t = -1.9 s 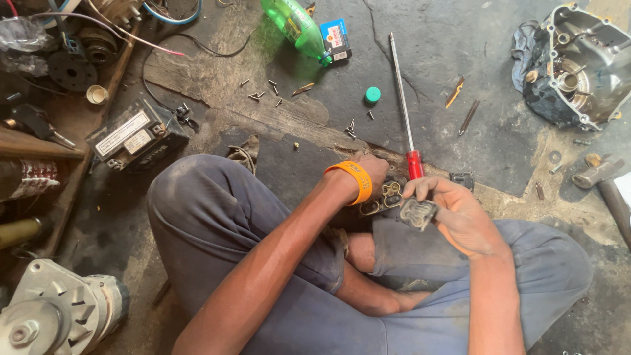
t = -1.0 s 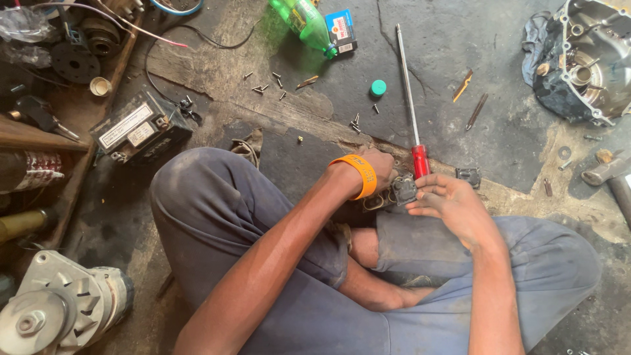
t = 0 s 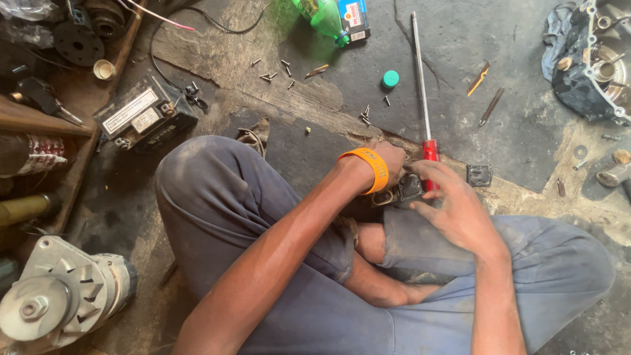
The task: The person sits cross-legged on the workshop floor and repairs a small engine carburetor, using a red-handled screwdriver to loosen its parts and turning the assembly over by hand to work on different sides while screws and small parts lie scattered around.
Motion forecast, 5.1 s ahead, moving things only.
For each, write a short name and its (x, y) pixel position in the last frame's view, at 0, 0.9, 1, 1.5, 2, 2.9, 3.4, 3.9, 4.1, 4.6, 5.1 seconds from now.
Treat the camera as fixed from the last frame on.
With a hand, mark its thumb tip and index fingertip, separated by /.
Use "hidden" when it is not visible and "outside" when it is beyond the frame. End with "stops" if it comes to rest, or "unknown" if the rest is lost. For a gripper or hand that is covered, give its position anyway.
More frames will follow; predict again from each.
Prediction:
grey metal carburetor body: (396, 190) (396, 190) (396, 190) (396, 193) (404, 196) (421, 187) (452, 183) (463, 189) (460, 192) (449, 186) (452, 175)
square dark carburetor cover: (410, 187) (410, 187) (409, 187) (412, 189) (417, 192) (443, 167) (472, 166) (482, 173) (480, 175) (477, 172) (471, 178)
left hand: (401, 174)/(389, 171) (398, 170)/(391, 170) (400, 175)/(392, 168) (401, 200)/(389, 180) (398, 212)/(399, 181) (442, 149)/(431, 172) (467, 152)/(439, 164) (482, 163)/(447, 165) (477, 165)/(443, 169) (468, 176)/(454, 155) (453, 206)/(470, 159)
right hand: (414, 207)/(414, 165) (413, 203)/(414, 166) (413, 202)/(414, 166) (414, 210)/(413, 172) (412, 220)/(419, 173) (451, 183)/(449, 157) (473, 185)/(472, 146) (488, 195)/(474, 150) (482, 195)/(472, 155) (472, 195)/(471, 144) (429, 200)/(449, 153)

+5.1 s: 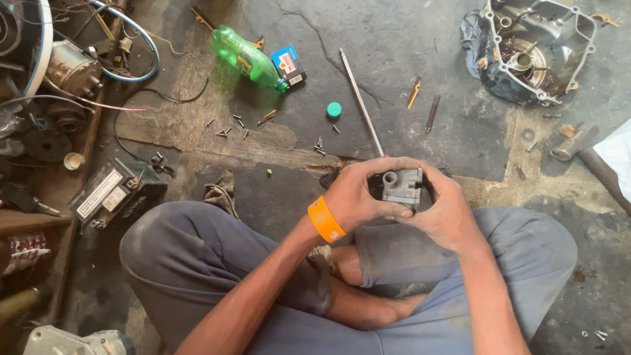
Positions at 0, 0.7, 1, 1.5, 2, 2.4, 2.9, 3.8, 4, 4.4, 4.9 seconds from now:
grey metal carburetor body: (402, 188) (385, 193) (387, 189) (336, 124) (260, 90) (194, 83) (315, 126) (353, 147) (354, 149) (356, 168) (364, 167)
square dark carburetor cover: (420, 187) (406, 177) (409, 171) (343, 108) hidden hidden hidden hidden hidden hidden hidden
green plastic bottle: (247, 57) (247, 57) (247, 57) (247, 57) (194, 82) (186, 104) (174, 135) stops
small metal screw: hidden hidden hidden hidden hidden (324, 151) hidden hidden hidden hidden (380, 153)
left hand: (407, 219)/(414, 171) (397, 180)/(395, 164) (394, 179)/(394, 164) (350, 124)/(321, 103) (255, 77)/(249, 78) (156, 80)/(167, 77) (318, 104)/(305, 101) (367, 148)/(347, 133) (366, 150)/(344, 135) (370, 155)/(349, 141) (377, 161)/(352, 144)
right hand: (390, 215)/(398, 167) (393, 192)/(388, 161) (396, 187)/(390, 159) (420, 166)/(411, 158) (354, 169)/(354, 158) (327, 157)/(332, 149) (358, 138)/(359, 136) (374, 147)/(373, 142) (374, 145)/(374, 143) (393, 144)/(390, 142) (386, 157)/(385, 152)

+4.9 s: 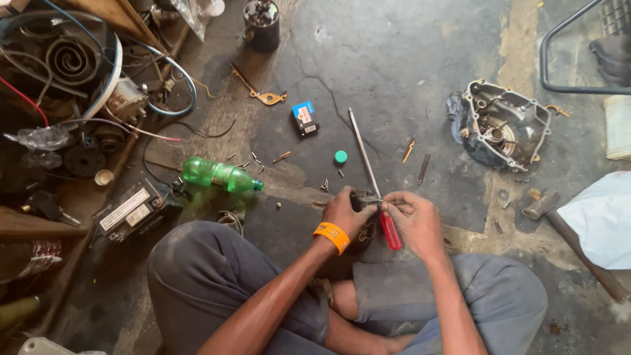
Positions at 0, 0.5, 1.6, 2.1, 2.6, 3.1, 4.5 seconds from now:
grey metal carburetor body: (363, 212) (365, 211) (366, 189) (378, 181) (378, 180) (366, 200) (370, 197)
left hand: (375, 208)/(353, 191) (377, 209)/(356, 193) (381, 202)/(387, 179) (399, 217)/(402, 207) (400, 213)/(403, 205) (376, 206)/(364, 186) (373, 201)/(366, 177)
right hand: (384, 205)/(383, 201) (386, 205)/(386, 202) (401, 203)/(391, 198) (408, 205)/(399, 193) (408, 202)/(399, 193) (392, 200)/(387, 195) (385, 189)/(381, 202)

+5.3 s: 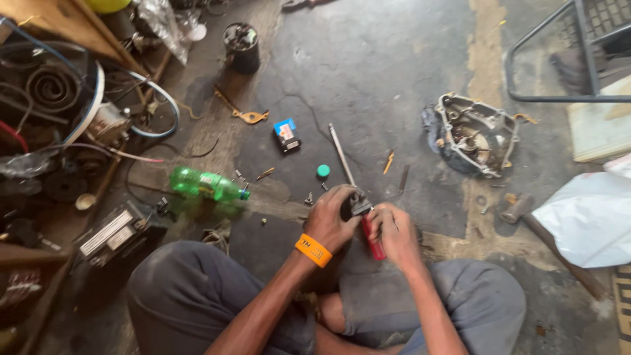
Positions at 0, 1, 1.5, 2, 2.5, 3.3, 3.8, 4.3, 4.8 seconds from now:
grey metal carburetor body: (356, 206) (357, 209) (353, 217) (322, 160) (348, 191) (352, 199) stops
small metal screw: hidden hidden hidden hidden (383, 206) (362, 209) stops
left hand: (357, 215)/(355, 192) (359, 218)/(354, 195) (361, 217)/(344, 190) (305, 153)/(304, 163) (350, 208)/(334, 183) (355, 219)/(332, 188) (357, 219)/(335, 183) (356, 216)/(333, 181) (358, 216)/(336, 177)
right hand: (381, 209)/(372, 220) (376, 214)/(375, 217) (379, 207)/(373, 220) (327, 190)/(327, 184) (388, 212)/(387, 204) (367, 213)/(368, 205) (370, 204)/(367, 216) (365, 211)/(369, 211) (366, 214)/(369, 212)

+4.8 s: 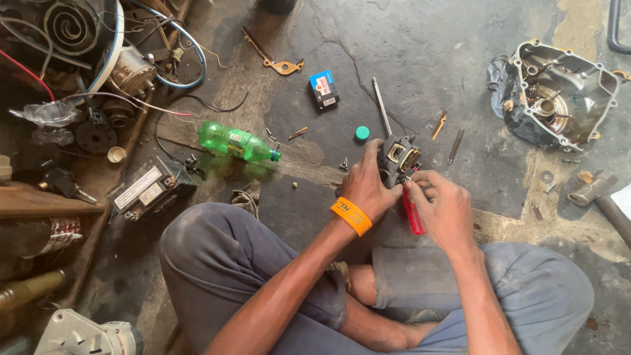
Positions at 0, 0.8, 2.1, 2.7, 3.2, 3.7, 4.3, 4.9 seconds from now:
grey metal carburetor body: (398, 162) (411, 161) (417, 162) (419, 142) (333, 100) (345, 116) (373, 147) (375, 148)
left hand: (400, 184)/(379, 140) (402, 184)/(391, 138) (406, 183)/(394, 140) (409, 162)/(391, 119) (352, 102)/(317, 107) (356, 121)/(331, 114) (383, 150)/(347, 139) (386, 153)/(352, 144)
right hand: (411, 183)/(414, 181) (415, 176)/(408, 190) (424, 179)/(420, 192) (437, 167)/(429, 180) (350, 169)/(352, 156) (373, 163)/(379, 161) (408, 173)/(406, 166) (406, 175)/(404, 169)

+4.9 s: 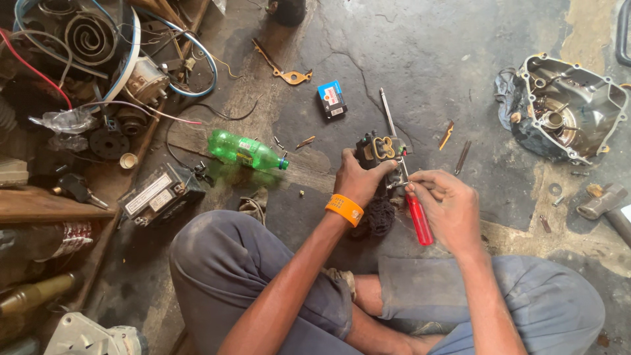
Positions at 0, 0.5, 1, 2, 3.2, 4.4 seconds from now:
left hand: (393, 163)/(359, 153) (394, 168)/(361, 165) (391, 169)/(360, 169) (396, 166)/(363, 161) (398, 168)/(364, 156) (391, 163)/(354, 162)
right hand: (413, 186)/(412, 179) (409, 191)/(408, 185) (408, 196)/(406, 188) (409, 198)/(409, 190) (399, 191)/(401, 206) (401, 194)/(403, 197)

